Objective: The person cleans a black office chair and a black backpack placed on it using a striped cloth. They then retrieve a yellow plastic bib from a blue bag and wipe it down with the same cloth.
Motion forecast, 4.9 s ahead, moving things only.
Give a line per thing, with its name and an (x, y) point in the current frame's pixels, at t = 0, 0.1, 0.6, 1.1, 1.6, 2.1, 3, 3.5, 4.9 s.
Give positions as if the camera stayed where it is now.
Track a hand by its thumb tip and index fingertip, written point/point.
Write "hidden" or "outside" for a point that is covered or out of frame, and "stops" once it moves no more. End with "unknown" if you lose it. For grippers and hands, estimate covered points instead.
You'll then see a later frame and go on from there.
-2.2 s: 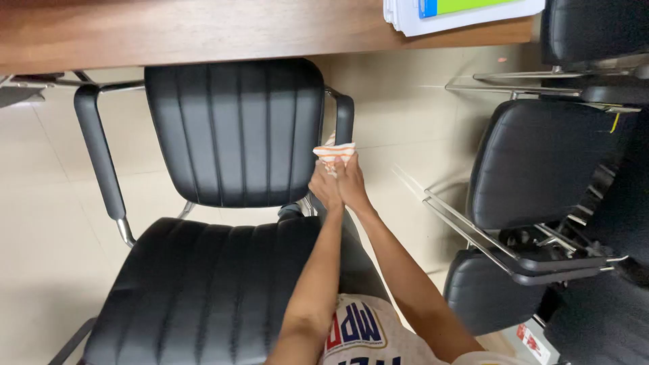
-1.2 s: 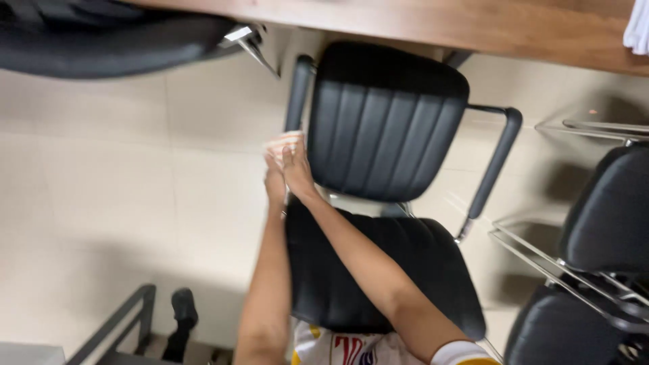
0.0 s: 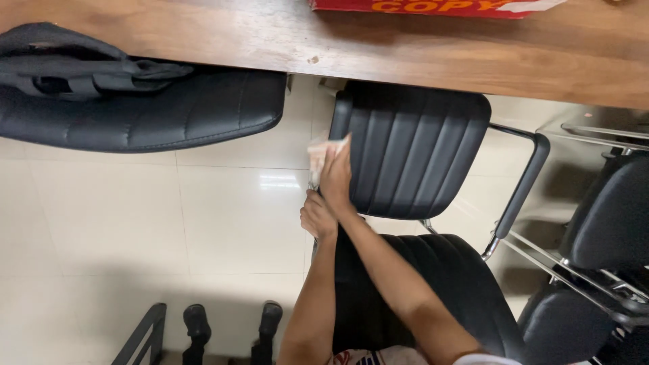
white cloth with orange stripes: (324, 155) (317, 172) (328, 111) (339, 102) (331, 177) (343, 180) (321, 198) (429, 236) (516, 272)
black office chair: (408, 220) (408, 220) (408, 220) (408, 220) (408, 220) (408, 220) (408, 220) (409, 240) (469, 244)
left hand: (309, 191)/(318, 199) (317, 196)/(318, 204) (309, 193)/(318, 204) (315, 194)/(324, 210) (316, 175)/(314, 168) (323, 194)/(312, 185) (322, 243)/(315, 229) (337, 252)/(333, 241) (360, 250)/(355, 239)
right hand: (330, 148)/(351, 133) (326, 162)/(333, 157) (327, 103)/(331, 105) (357, 88)/(343, 89) (346, 176)/(337, 172) (347, 207)/(337, 196) (322, 209)/(317, 199) (430, 244)/(436, 236) (516, 273)/(525, 267)

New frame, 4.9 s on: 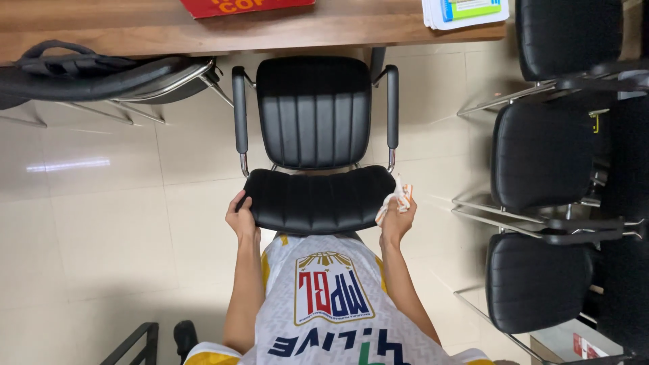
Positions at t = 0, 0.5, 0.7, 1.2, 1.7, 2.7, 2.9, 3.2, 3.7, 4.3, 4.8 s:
white cloth with orange stripes: (396, 200) (393, 181) (384, 158) (368, 95) (341, 36) (332, 11) (329, 13) (243, 28) (100, 37) (126, 51) (133, 89)
black office chair: (316, 165) (311, 153) (306, 134) (290, 86) (269, 52) (276, 46) (275, 49) (304, 48) stops
black office chair: (101, 83) (101, 83) (101, 83) (101, 83) (101, 83) (101, 83) (101, 83) (101, 83) (101, 83) (151, 63) (149, 84)
left hand: (250, 199)/(244, 191) (244, 185)/(239, 177) (242, 165)/(235, 158) (231, 97)/(218, 88) (197, 31)/(199, 30) (193, 10)/(195, 11) (193, 14)/(193, 14) (161, 24)/(157, 17) (109, 59)/(90, 44) (106, 73)/(104, 44) (113, 112)/(110, 82)
right hand: (393, 199)/(405, 195) (390, 180)/(402, 175) (384, 160)/(396, 152) (369, 90)/(379, 85) (340, 41)/(354, 35) (331, 19)/(342, 8) (328, 12)/(338, 4) (245, 23)/(252, 17) (113, 41)/(105, 20) (145, 66)/(127, 40) (152, 104)/(135, 80)

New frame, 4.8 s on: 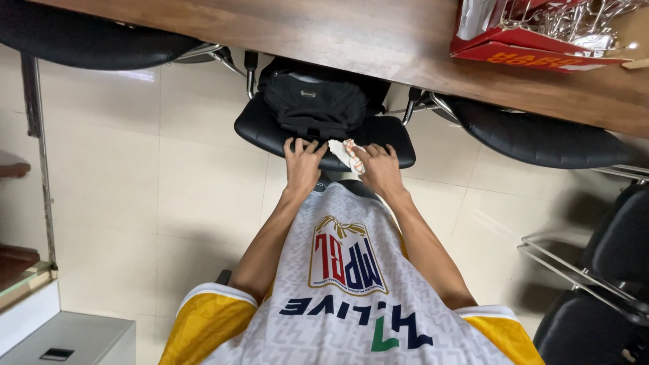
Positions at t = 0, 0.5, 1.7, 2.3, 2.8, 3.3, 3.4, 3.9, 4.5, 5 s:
white cloth with orange stripes: (348, 154) (354, 193) (296, 165) hidden hidden (353, 126) (338, 122) (353, 106) (334, 90) (300, 101)
black office chair: (327, 127) (329, 155) (331, 164) stops
black backpack: (314, 103) (314, 103) (301, 134) (303, 143) (306, 146) (317, 150) (317, 148) (313, 140) (314, 129) (317, 135)
left hand: (317, 170)/(325, 142) (324, 207)/(331, 183) (278, 151)/(281, 140) (277, 147)/(278, 139) (275, 148)/(279, 141) (288, 161)/(296, 154) (292, 147)/(290, 138) (317, 126)/(296, 109) (319, 126)/(290, 108) (310, 136)/(291, 111)
right hand: (362, 173)/(354, 147) (370, 208)/(360, 186) (286, 150)/(279, 133) (296, 149)/(292, 144) (360, 143)/(362, 141) (352, 115)/(358, 107) (340, 123)/(345, 107) (357, 115)/(359, 107) (332, 121)/(333, 91) (306, 124)/(300, 111)

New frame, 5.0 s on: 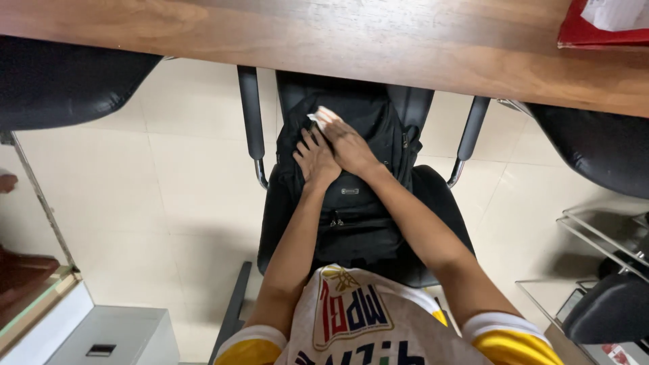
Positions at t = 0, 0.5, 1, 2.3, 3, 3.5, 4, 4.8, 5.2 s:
white cloth with orange stripes: (321, 118) (370, 109) (420, 150) (413, 124) (414, 160) (438, 177) (303, 127) (295, 96) (286, 90)
black backpack: (348, 174) (347, 176) (346, 179) (366, 163) (365, 163) (360, 165) (356, 157) (345, 149) (345, 149)
left hand: (336, 157)/(310, 127) (345, 151)/(310, 128) (407, 163)/(376, 125) (409, 174)/(398, 136) (394, 161)/(395, 134) (339, 148)/(311, 126) (333, 156)/(322, 134) (329, 147)/(315, 131) (327, 150)/(319, 137)
right hand: (330, 147)/(322, 131) (358, 121)/(380, 87) (425, 154)/(420, 148) (410, 135)/(415, 124) (415, 173)/(408, 168) (456, 172)/(441, 181) (305, 140)/(299, 133) (296, 120)/(297, 108) (281, 118)/(277, 96)

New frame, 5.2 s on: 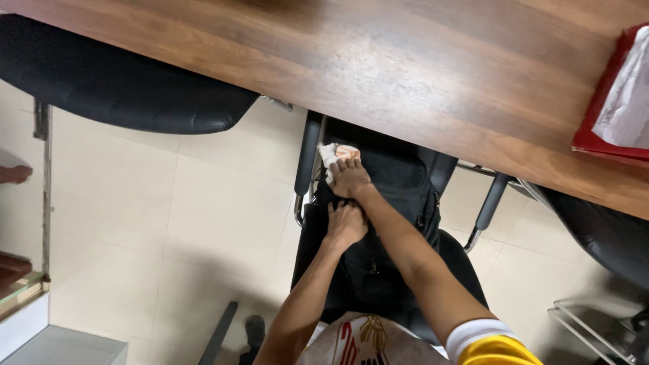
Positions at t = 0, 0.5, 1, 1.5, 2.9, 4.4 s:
white cloth with orange stripes: (338, 157) (341, 183) (369, 194) (392, 243) (370, 231) (358, 241)
black backpack: (383, 223) (391, 232) (398, 238) (389, 228) (383, 229) (424, 259)
left hand: (366, 221)/(360, 206) (376, 230)/(360, 220) (376, 238)/(371, 217) (373, 233)/(370, 199) (367, 216)/(360, 201) (408, 318)/(399, 298)
right hand: (328, 181)/(328, 160) (343, 197)/(344, 186) (380, 216)/(372, 205) (396, 250)/(400, 233) (357, 239)/(359, 234) (362, 248)/(356, 230)

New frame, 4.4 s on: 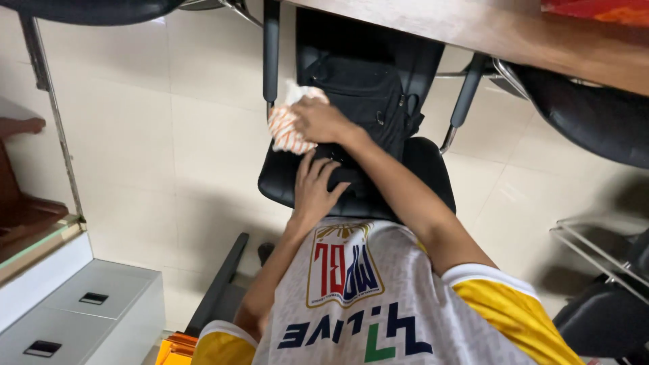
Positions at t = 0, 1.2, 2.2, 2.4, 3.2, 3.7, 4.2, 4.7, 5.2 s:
white cloth with orange stripes: (294, 120) (411, 82) (394, 97) (361, 132) (448, 153) (467, 113) (477, 73) (395, 63) (404, 58)
black office chair: (362, 132) (362, 132) (362, 132) (362, 132) (371, 112) (385, 88) (393, 61) (400, 45) (400, 45)
black backpack: (355, 120) (379, 64) (373, 99) (380, 103) (389, 100) (400, 70) (408, 32) outside outside
left hand: (346, 183)/(335, 165) (395, 58)/(374, 33) (374, 166)/(378, 147) (365, 175)/(373, 156) (358, 150)/(379, 141) (368, 118)/(386, 104) (382, 83)/(391, 56) outside (385, 1)/outside
right hand: (298, 124)/(292, 110) (405, 95)/(422, 84) (396, 103)/(401, 96) (368, 138)/(368, 135) (433, 166)/(444, 155) (454, 129)/(463, 120) (463, 92)/(473, 83) (389, 88)/(382, 81) (388, 69)/(387, 70)

